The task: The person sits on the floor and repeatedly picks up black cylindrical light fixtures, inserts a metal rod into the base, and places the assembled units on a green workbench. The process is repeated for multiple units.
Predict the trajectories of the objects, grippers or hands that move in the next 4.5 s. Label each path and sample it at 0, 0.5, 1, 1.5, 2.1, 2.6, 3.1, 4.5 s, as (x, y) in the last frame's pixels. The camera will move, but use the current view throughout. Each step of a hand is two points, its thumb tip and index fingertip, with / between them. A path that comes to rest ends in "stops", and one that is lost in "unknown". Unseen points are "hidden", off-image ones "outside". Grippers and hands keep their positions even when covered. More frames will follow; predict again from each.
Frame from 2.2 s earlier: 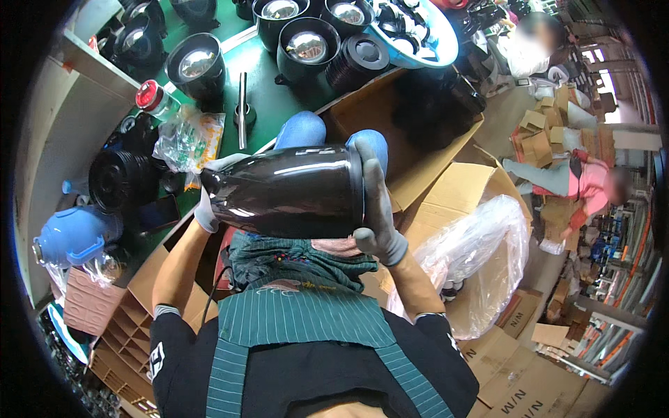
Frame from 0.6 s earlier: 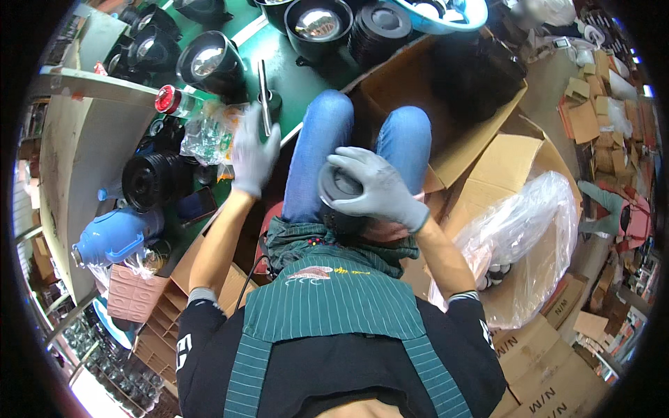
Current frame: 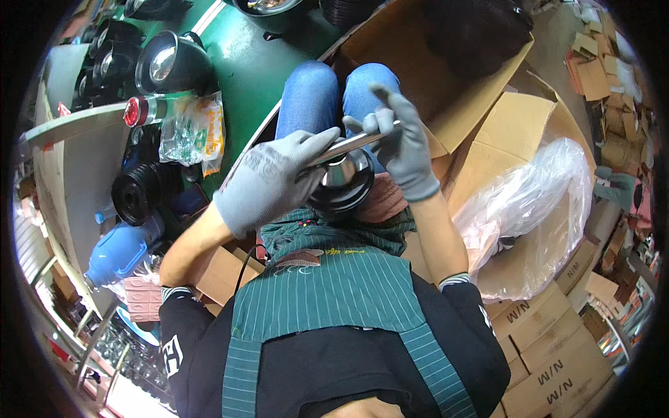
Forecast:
metal T-handle wrench: (340, 155) (337, 160) (317, 184) (338, 186) (327, 190) (325, 164) (336, 182) (336, 164)
round black base cap: (342, 183) (347, 181) (327, 198) (326, 186) (332, 188) (337, 190) (339, 201) (312, 186)
left hand: (317, 173)/(334, 131) (345, 195)/(330, 132) (271, 129)/(299, 135) (450, 148)/(422, 183) (328, 205)/(305, 189) (334, 184)/(295, 182) (322, 172)/(305, 182) (345, 112)/(329, 123)
right hand: (405, 98)/(372, 84) (356, 85)/(322, 95) (379, 167)/(361, 188) (259, 255)/(279, 239) (352, 65)/(302, 69) (434, 99)/(394, 75) (405, 123)/(406, 157) (361, 236)/(372, 218)

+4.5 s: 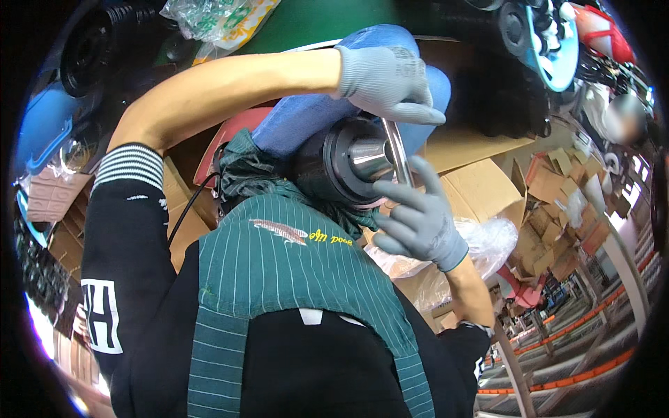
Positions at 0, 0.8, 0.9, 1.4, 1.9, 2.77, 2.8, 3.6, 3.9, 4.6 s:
black thermos jug body: (320, 167) (341, 174) (339, 176) (335, 190) (335, 190) (335, 190) (335, 190) (335, 190) (331, 185) (394, 60)
metal T-handle wrench: (387, 155) (398, 91) (400, 122) (369, 136) (348, 116) (355, 159) (356, 152) (395, 117) outside outside
round black base cap: (355, 162) (359, 150) (358, 153) (363, 178) (348, 156) (346, 188) (348, 182) (367, 177) (358, 177) (528, 89)
left hand: (431, 122)/(398, 109) (395, 105)/(387, 86) (388, 134)/(395, 111) (348, 168)/(355, 125) (357, 154)/(334, 117) (328, 169)/(357, 127) (329, 168)/(357, 126) (362, 131)/(403, 91) (353, 4)/outside (297, 85)/(298, 3)
right hand: (370, 231)/(389, 221) (332, 185)/(421, 135) (335, 189)/(418, 127) (445, 109)/(408, 60) (393, 71)/(366, 51) (439, 154)/(415, 177) (439, 155)/(416, 178) (412, 204)/(446, 142) (329, 211)/(379, 157) (509, 128)/(466, 56)

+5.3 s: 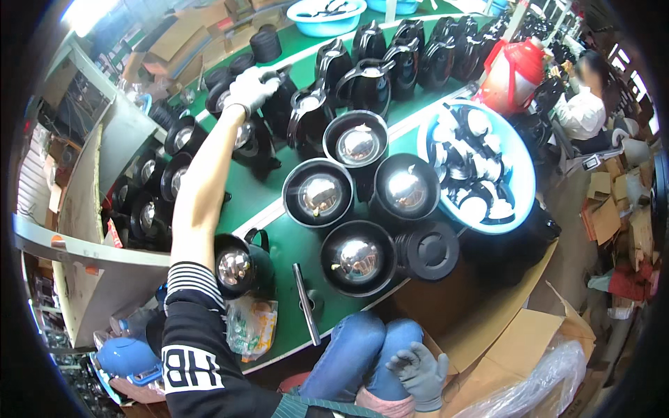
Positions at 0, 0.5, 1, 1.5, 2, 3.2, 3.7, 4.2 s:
black thermos jug body: (252, 142) (226, 151) (305, 414) (346, 381) (316, 339) (349, 401) (323, 373) outside
round black base cap: (432, 250) (432, 250) (432, 250) (432, 250) (425, 245) (413, 406) (388, 367) (398, 408)
left hand: (276, 87)/(272, 72) (223, 181)/(217, 162) (261, 412)/(275, 417) (300, 361)/(302, 339) (305, 360)/(312, 344) (313, 380)/(315, 360) (285, 358)/(294, 348) (300, 398)/(296, 381)
right hand: (446, 355)/(412, 346) (409, 354)/(390, 338) outside (376, 413)/(400, 378) (403, 272)/(440, 230) outside/(410, 384) outside/(419, 390) (403, 408)/(401, 368)

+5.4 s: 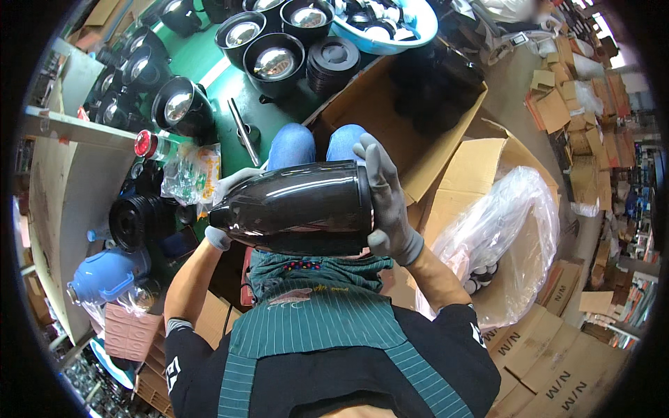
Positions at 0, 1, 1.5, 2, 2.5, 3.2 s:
metal T-handle wrench: (245, 133) (245, 133) (295, 162) (308, 177) (306, 198) (324, 210)
black thermos jug body: (293, 208) (323, 228) (316, 245) stops
round black base cap: (365, 202) (320, 193) (313, 201) (322, 206) (319, 215) (316, 221)
left hand: (259, 190)/(263, 174) (256, 174)/(243, 152) (272, 175)/(279, 152) (312, 207)/(295, 168) (304, 211)/(288, 176) (393, 164)/(383, 198)
right hand: (367, 250)/(370, 146) (310, 199)/(316, 158) (383, 151)/(349, 139) (303, 136)/(284, 138) (317, 150)/(298, 148) (292, 288)/(301, 278)

